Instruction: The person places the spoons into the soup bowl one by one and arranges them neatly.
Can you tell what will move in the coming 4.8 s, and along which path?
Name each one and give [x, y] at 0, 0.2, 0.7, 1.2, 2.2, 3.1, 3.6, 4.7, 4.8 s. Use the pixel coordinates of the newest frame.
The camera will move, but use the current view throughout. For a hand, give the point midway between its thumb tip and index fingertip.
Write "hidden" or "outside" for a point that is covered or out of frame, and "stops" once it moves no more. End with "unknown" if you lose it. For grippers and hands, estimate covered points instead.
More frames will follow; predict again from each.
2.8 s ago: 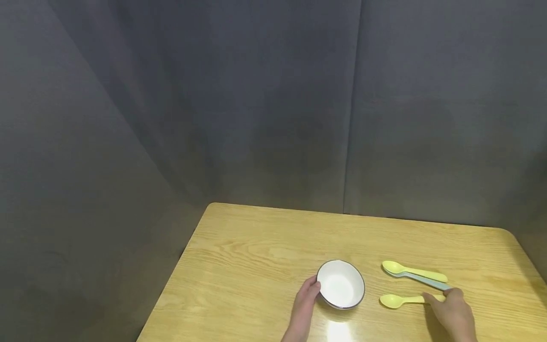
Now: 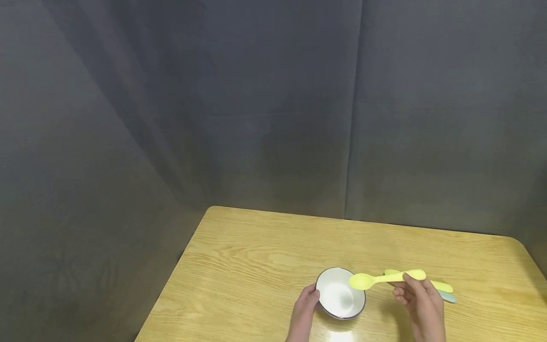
yellow plastic spoon: hidden [385, 279] [382, 277] [379, 279] [379, 283] [377, 282] [372, 285] [361, 288] [361, 289]

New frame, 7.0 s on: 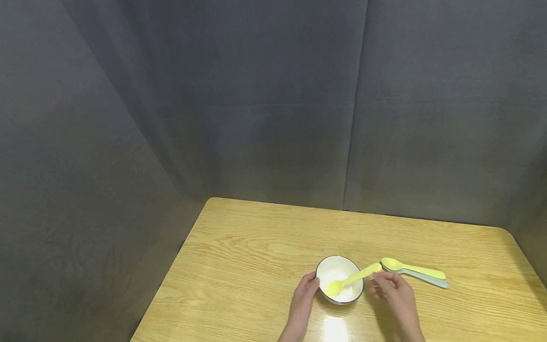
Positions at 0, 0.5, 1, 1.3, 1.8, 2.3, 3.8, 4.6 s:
right hand: [370, 269] [380, 268] [391, 270] [394, 273] [405, 277] [409, 280] [394, 281] [394, 277]

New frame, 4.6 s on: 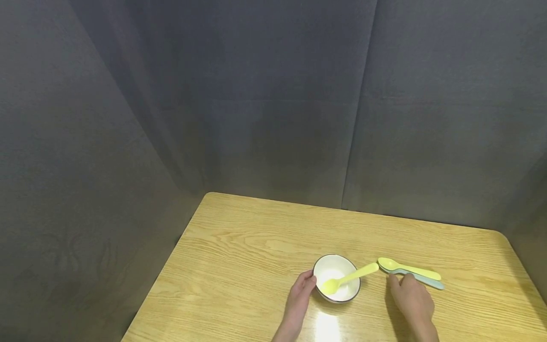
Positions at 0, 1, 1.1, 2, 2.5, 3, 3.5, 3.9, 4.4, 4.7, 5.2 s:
light blue plastic spoon: [412, 275] [412, 275] [412, 275] [414, 273] [412, 276] [412, 277] [412, 283] [415, 282] [422, 279] [424, 279] [424, 273]
right hand: [390, 277] [399, 274] [402, 274] [408, 267] [408, 268] [405, 268] [397, 269] [398, 271] [405, 269] [408, 270] [422, 264]

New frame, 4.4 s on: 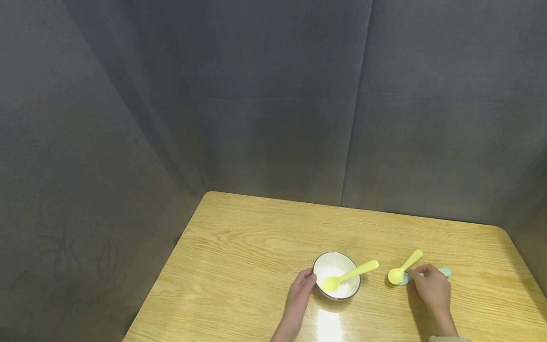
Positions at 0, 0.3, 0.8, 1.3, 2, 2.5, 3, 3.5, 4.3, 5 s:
light blue plastic spoon: [422, 276] [424, 276] [425, 270] [434, 267] [428, 249] [418, 245] [404, 243] [405, 249] [378, 251] [363, 256]
right hand: [406, 266] [408, 267] [422, 261] [428, 258] [415, 251] [407, 249] [395, 243] [387, 244] [363, 246] [354, 250]

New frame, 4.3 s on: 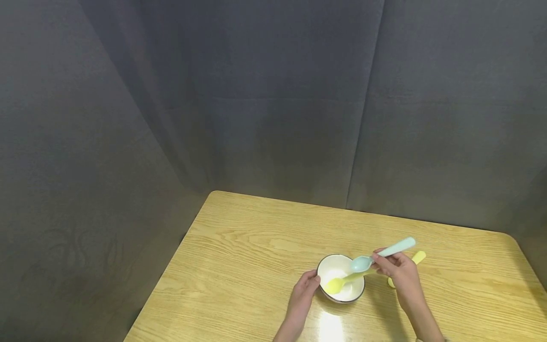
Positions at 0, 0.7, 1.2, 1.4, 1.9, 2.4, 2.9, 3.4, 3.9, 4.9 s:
light blue plastic spoon: [383, 254] [368, 259] [351, 273] [351, 274] [355, 277] stops
right hand: [367, 249] [358, 253] [357, 254] [357, 255] [364, 255] [379, 257] [386, 260] [394, 266] [397, 268] [399, 270]

